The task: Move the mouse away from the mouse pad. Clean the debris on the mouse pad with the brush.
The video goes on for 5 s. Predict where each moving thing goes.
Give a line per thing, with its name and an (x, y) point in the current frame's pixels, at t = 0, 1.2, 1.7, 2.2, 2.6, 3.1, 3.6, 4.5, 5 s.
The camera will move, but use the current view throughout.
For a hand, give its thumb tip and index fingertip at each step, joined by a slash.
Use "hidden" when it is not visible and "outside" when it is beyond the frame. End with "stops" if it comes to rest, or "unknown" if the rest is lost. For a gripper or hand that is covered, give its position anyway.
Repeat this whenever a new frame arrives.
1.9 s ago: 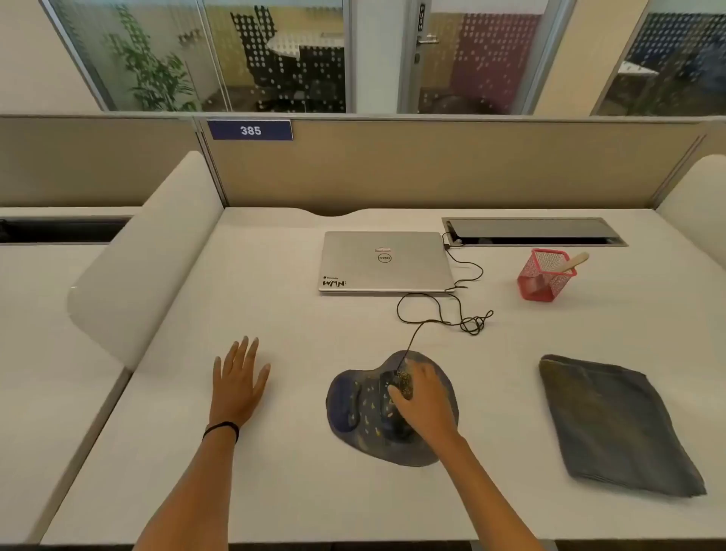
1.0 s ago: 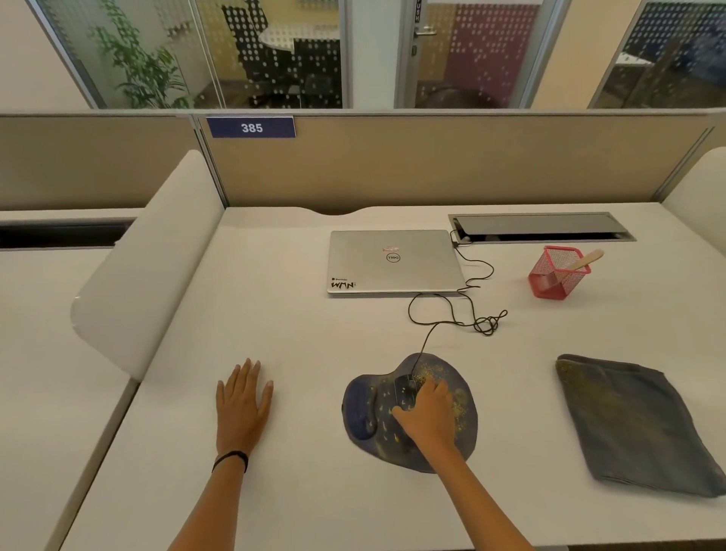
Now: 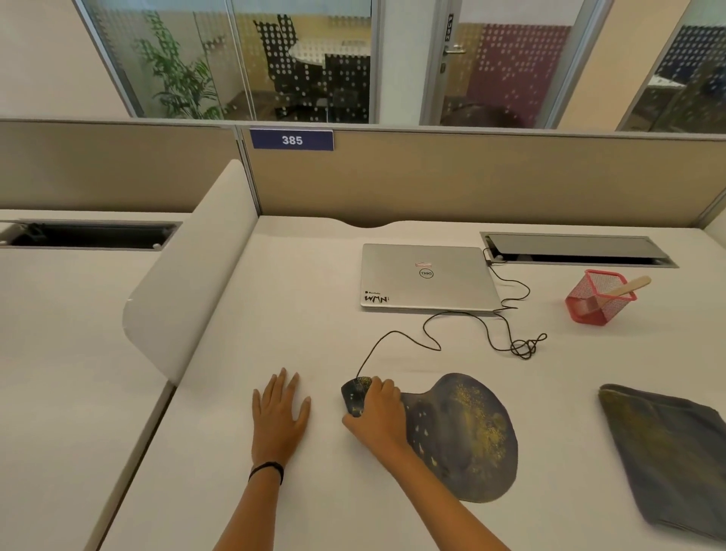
black wired mouse: (357, 403) (324, 423) stops
wooden-handled brush: (615, 294) (615, 294) (615, 294) (615, 294) (615, 294) (615, 294) (619, 291) (649, 284) (579, 370)
left hand: (305, 399)/(294, 374) (304, 397)/(294, 375) (334, 341)/(339, 332) (455, 353)/(459, 346) (468, 368)/(459, 341) (460, 363)/(459, 341) (466, 361)/(458, 343) (463, 364)/(458, 341) (450, 379)/(449, 367)
right hand: (346, 413)/(368, 388) (332, 412)/(344, 394) (417, 397)/(405, 393) (554, 392)/(539, 384) (643, 348)/(637, 338) (651, 279)/(677, 283) (627, 282)/(622, 277) (668, 269)/(656, 275) (602, 340)/(585, 340)

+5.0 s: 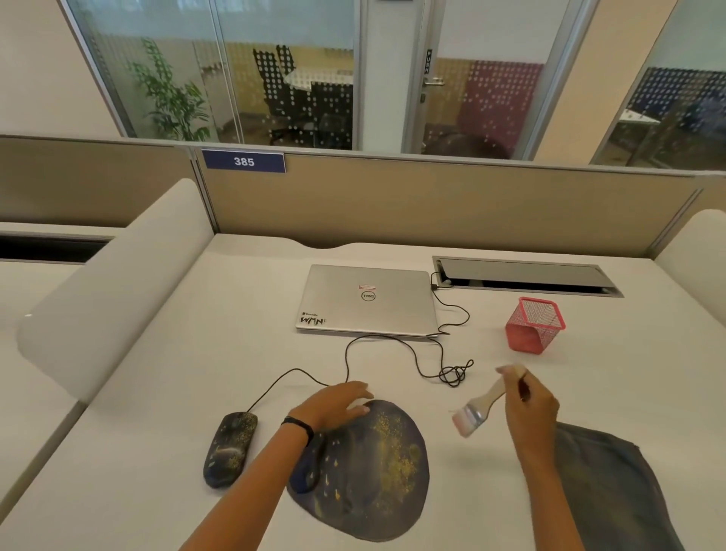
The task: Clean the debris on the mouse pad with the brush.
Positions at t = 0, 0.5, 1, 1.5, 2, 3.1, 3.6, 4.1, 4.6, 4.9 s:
wooden-handled brush: (488, 400) (437, 414) (410, 406) (410, 416) (411, 415) (416, 416) (414, 423) (406, 412) (401, 403) (394, 403)
left hand: (368, 406)/(372, 394) (362, 440)/(362, 391) stops
right hand: (509, 370)/(495, 369) (452, 393)/(453, 400) (409, 410)/(402, 401) (404, 414)/(396, 408) (405, 407)/(414, 419) (419, 399)/(420, 419) (414, 403)/(415, 417) (410, 393)/(410, 410) (402, 388)/(404, 406) (395, 386)/(397, 402)

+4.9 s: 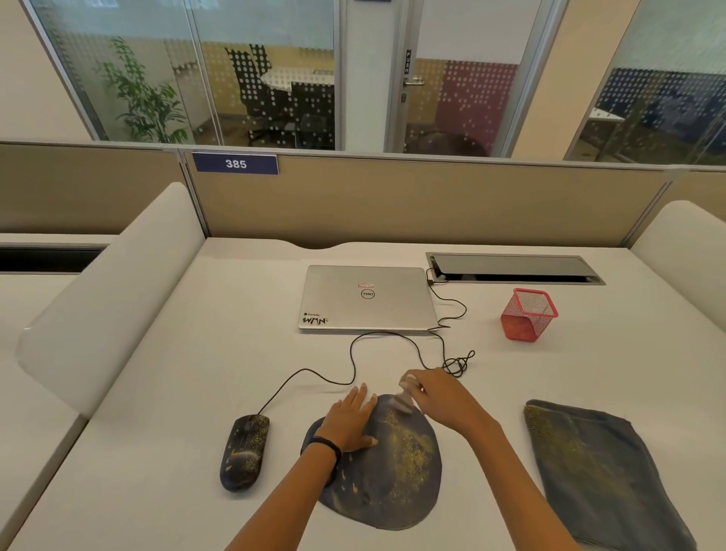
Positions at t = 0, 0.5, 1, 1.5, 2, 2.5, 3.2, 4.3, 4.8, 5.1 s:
wooden-handled brush: (406, 395) (405, 403) (396, 402) (393, 398) (391, 411) (395, 432) (409, 417) (406, 410) (399, 413) (421, 408)
right hand: (407, 379)/(409, 395) (405, 384)/(414, 396) (395, 395)/(401, 403) (396, 396)/(391, 399) (393, 405)/(388, 407) (394, 422)/(394, 426) (404, 405)/(410, 416) (409, 401)/(406, 412) (403, 410)/(397, 415) (416, 401)/(415, 414)

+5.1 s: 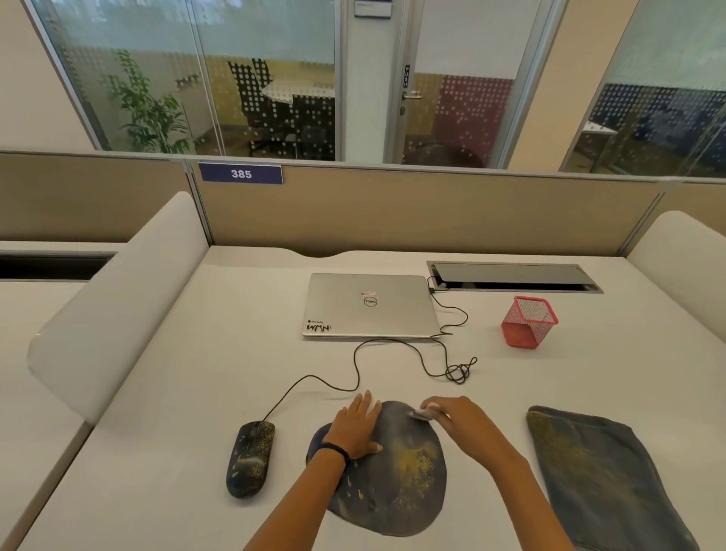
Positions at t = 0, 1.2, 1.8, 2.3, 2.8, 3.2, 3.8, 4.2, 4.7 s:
wooden-handled brush: (427, 414) (442, 442) (453, 447) (449, 442) (446, 466) (446, 464) (437, 444) (444, 464) (431, 466)
right hand: (422, 406)/(421, 420) (446, 421)/(441, 438) (459, 429)/(451, 444) (458, 425)/(450, 440) (443, 443)/(450, 464) (443, 436)/(447, 455) (435, 434)/(432, 439) (443, 446)/(453, 467) (427, 450)/(431, 460)

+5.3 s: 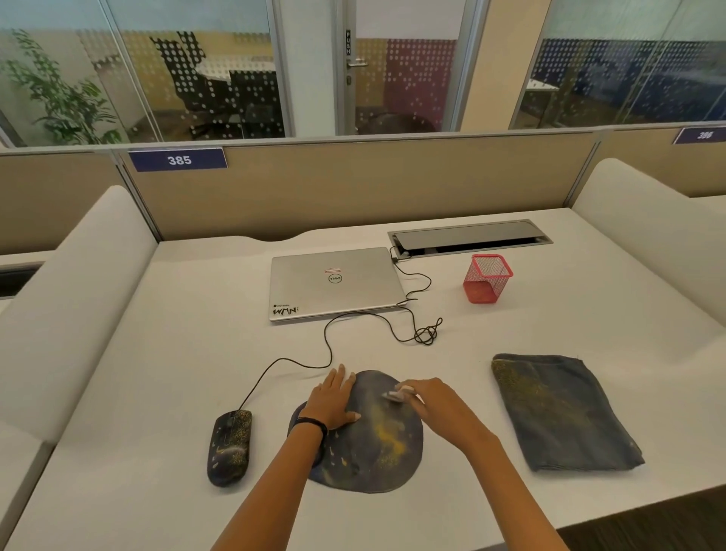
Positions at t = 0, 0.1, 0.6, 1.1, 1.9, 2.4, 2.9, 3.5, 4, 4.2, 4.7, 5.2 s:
wooden-handled brush: (400, 394) (396, 408) (395, 418) (389, 410) (395, 407) (383, 427) (385, 421) (381, 434) (367, 431) (374, 455) (372, 418) (412, 392)
right hand: (397, 388)/(393, 393) (394, 404)/(399, 416) (393, 414)/(402, 425) (386, 409)/(375, 408) (396, 403)/(387, 411) (389, 420)/(383, 425) (386, 417)/(387, 424) (384, 433)/(371, 436) (377, 427)/(357, 428) (379, 447)/(365, 453) (377, 418)/(365, 419) (415, 387)/(405, 394)

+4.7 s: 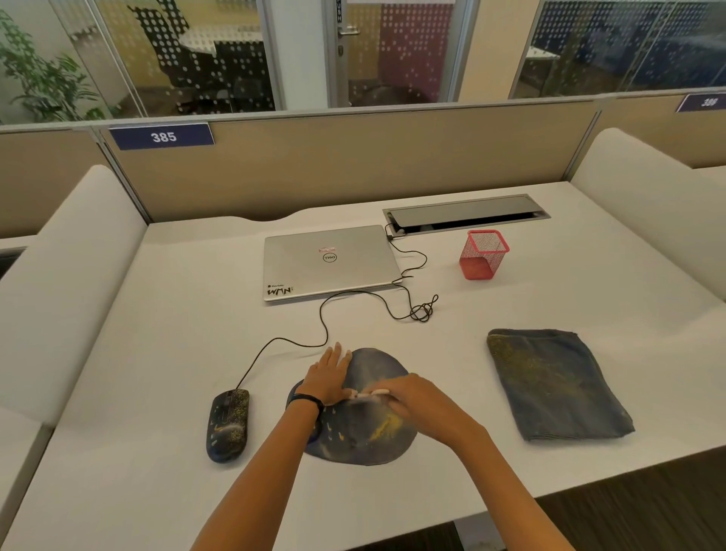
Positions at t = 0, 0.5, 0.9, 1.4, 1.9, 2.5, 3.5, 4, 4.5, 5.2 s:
wooden-handled brush: (368, 394) (407, 368) (383, 351) (368, 355) (411, 360) (432, 373) (431, 389) (426, 386) (431, 404) (440, 408)
left hand: (354, 389)/(348, 346) (354, 389)/(348, 347) (354, 388)/(348, 346) (353, 393)/(350, 349) (361, 393)/(357, 353) (368, 391)/(361, 352) stops
right hand: (372, 393)/(361, 395) (410, 363)/(401, 370) (383, 350)/(375, 356) (369, 353)/(362, 358) (418, 350)/(405, 351) (436, 355)/(430, 367) (435, 366)/(426, 387) (431, 368)/(421, 385) (431, 376)/(426, 402) (446, 386)/(435, 407)

